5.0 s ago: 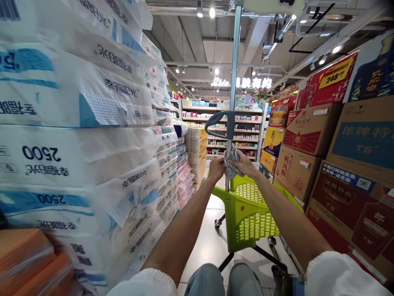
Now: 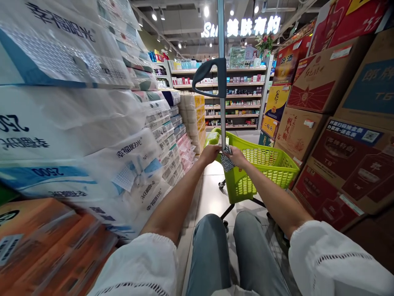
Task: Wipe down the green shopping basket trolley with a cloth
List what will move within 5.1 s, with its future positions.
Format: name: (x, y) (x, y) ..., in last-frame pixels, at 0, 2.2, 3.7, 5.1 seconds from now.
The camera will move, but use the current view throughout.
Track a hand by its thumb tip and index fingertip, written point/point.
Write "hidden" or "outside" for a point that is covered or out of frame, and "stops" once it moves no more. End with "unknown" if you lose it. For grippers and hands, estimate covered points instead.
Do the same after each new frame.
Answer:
striped cloth: (227, 159) (222, 154) (222, 160) (227, 167)
right hand: (224, 153)/(225, 149) (224, 160)/(221, 155) (223, 164)/(220, 161) (225, 171)/(222, 168)

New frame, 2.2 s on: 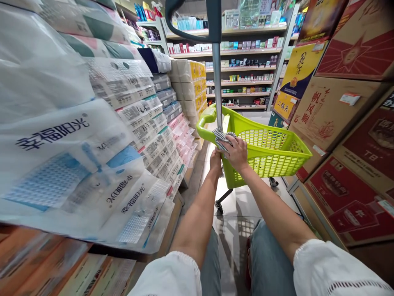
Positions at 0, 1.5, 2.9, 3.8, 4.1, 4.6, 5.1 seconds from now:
striped cloth: (223, 141) (223, 149) (229, 158) (225, 147) (229, 163) (228, 156) (226, 150)
right hand: (224, 149)/(221, 142) (223, 154)/(220, 149) (226, 162)/(222, 158) (224, 152)/(221, 147) (226, 166)/(224, 164) (224, 160)/(222, 157) (225, 154)/(222, 150)

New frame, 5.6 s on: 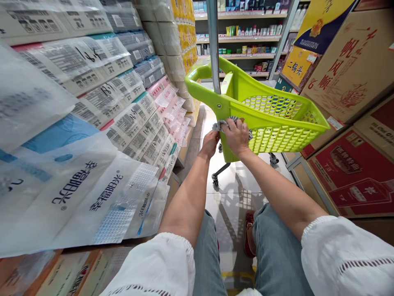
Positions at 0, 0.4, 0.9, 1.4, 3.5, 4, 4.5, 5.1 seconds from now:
green shopping trolley: (255, 115) (255, 115) (254, 116) (255, 114) (258, 116) (265, 115) stops
striped cloth: (228, 125) (230, 143) (230, 142) (228, 133) (227, 133) (246, 122) (250, 118) (245, 119)
left hand: (219, 127)/(221, 130) (219, 127)/(222, 129) (219, 127)/(222, 129) (221, 135)/(222, 138) (213, 118)/(218, 128) (248, 100)/(243, 105) (245, 102)/(242, 106) (243, 104)/(241, 105)
right hand: (225, 132)/(222, 128) (226, 145)/(224, 144) (226, 144)/(223, 142) (226, 139)/(222, 135) (227, 139)/(223, 131) (235, 127)/(231, 120) (250, 124)/(246, 118) (241, 123)/(237, 118)

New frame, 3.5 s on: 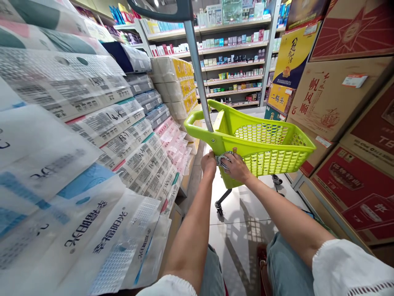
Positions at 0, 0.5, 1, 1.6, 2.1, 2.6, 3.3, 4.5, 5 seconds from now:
striped cloth: (225, 161) (241, 151) (243, 147) (239, 147) (238, 148) (240, 154) (248, 156) (241, 156) (246, 172)
left hand: (211, 150)/(216, 158) (238, 134)/(234, 137) (236, 135)/(234, 138) (235, 137)/(234, 138) (234, 136)/(234, 137) (233, 136)/(234, 137) (238, 168)/(239, 163) (236, 166)/(236, 167) (236, 166)/(237, 164)
right hand: (226, 167)/(221, 159) (231, 156)/(227, 150) (244, 151)/(240, 147) (236, 151)/(232, 147) (237, 152)/(232, 148) (240, 157)/(235, 154) (250, 160)/(246, 154) (245, 160)/(242, 156) (244, 175)/(241, 174)

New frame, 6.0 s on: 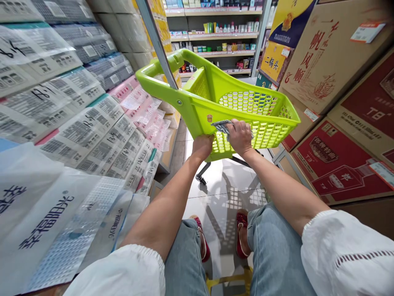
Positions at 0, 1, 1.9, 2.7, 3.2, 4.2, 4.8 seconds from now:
green shopping trolley: (225, 109) (224, 107) (222, 108) (214, 108) (211, 107) (209, 108) (208, 109)
striped cloth: (225, 127) (227, 124) (231, 124) (224, 122) (224, 135) (232, 122) (238, 145)
left hand: (213, 140)/(214, 138) (223, 137)/(224, 134) (223, 135)/(222, 137) (216, 135)/(215, 138) (212, 136)/(213, 137) (226, 136)/(227, 134) (226, 135)/(226, 134)
right hand: (229, 130)/(226, 126) (232, 128)/(228, 122) (236, 125)/(231, 121) (228, 126)/(223, 120) (225, 137)/(220, 134) (237, 124)/(232, 120) (235, 147)/(231, 146)

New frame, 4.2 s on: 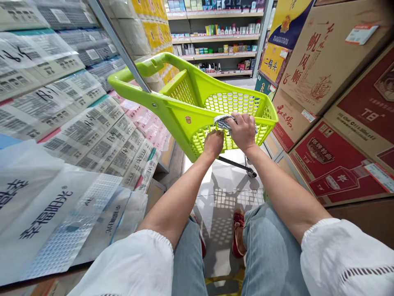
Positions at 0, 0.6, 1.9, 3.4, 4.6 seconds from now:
green shopping trolley: (204, 109) (204, 110) (200, 110) (196, 111) (195, 110)
striped cloth: (227, 123) (234, 145) (232, 137) (236, 124) (237, 140)
right hand: (231, 125)/(226, 121) (231, 147)/(227, 147) (230, 143)/(225, 140) (241, 128)/(237, 124) (239, 143)/(234, 140)

